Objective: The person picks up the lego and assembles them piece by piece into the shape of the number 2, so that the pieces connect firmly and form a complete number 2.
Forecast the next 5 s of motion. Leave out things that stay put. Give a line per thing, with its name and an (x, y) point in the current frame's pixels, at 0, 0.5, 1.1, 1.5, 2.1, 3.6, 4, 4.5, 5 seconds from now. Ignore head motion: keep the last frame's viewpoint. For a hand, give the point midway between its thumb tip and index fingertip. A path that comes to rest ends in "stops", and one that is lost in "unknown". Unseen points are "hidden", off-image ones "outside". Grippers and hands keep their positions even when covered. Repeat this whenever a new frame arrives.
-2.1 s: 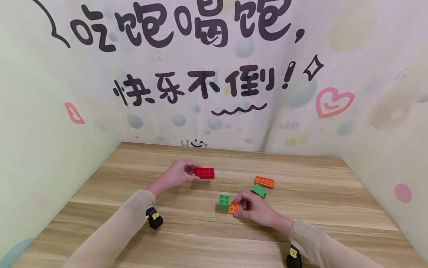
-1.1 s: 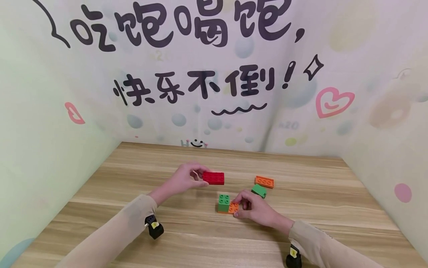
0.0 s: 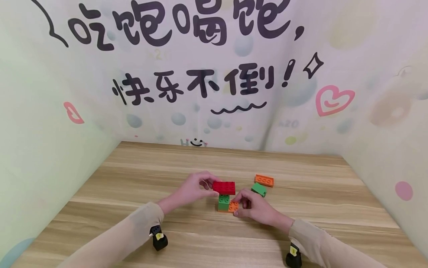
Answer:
red rectangular lego brick: (224, 188) (228, 194) (229, 196) stops
left hand: (220, 188) (224, 195) stops

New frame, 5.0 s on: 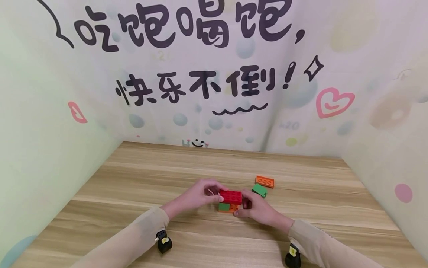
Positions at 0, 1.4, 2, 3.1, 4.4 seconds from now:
right hand: (234, 208) (234, 208) (239, 206) (255, 188) (258, 192)

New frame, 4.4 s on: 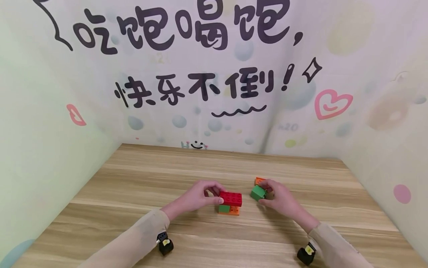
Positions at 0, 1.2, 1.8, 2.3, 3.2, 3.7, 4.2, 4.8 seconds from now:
green square lego brick: (258, 194) (258, 191) (258, 188) (255, 186) (250, 187) (244, 188) (240, 189) (238, 192)
right hand: (258, 193) (258, 192) (260, 189) (256, 186) (248, 187) (243, 186) (240, 188) (237, 190)

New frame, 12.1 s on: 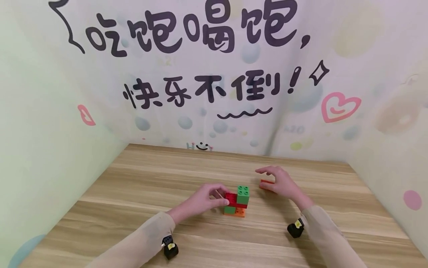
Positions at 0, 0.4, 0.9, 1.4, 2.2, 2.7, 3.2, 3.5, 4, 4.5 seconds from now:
flat orange lego plate: (268, 184) (268, 184) (268, 184) (267, 182) (263, 182) (261, 182) (260, 181) (261, 179) (260, 172) (256, 170)

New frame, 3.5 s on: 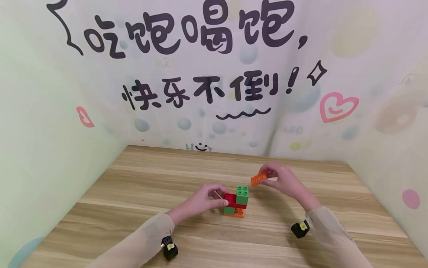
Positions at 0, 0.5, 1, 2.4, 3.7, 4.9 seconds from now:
flat orange lego plate: (259, 179) (257, 172) (254, 170) (239, 181) (237, 188) (237, 189)
right hand: (259, 179) (258, 172) (255, 171) (243, 182) (242, 189) (244, 189)

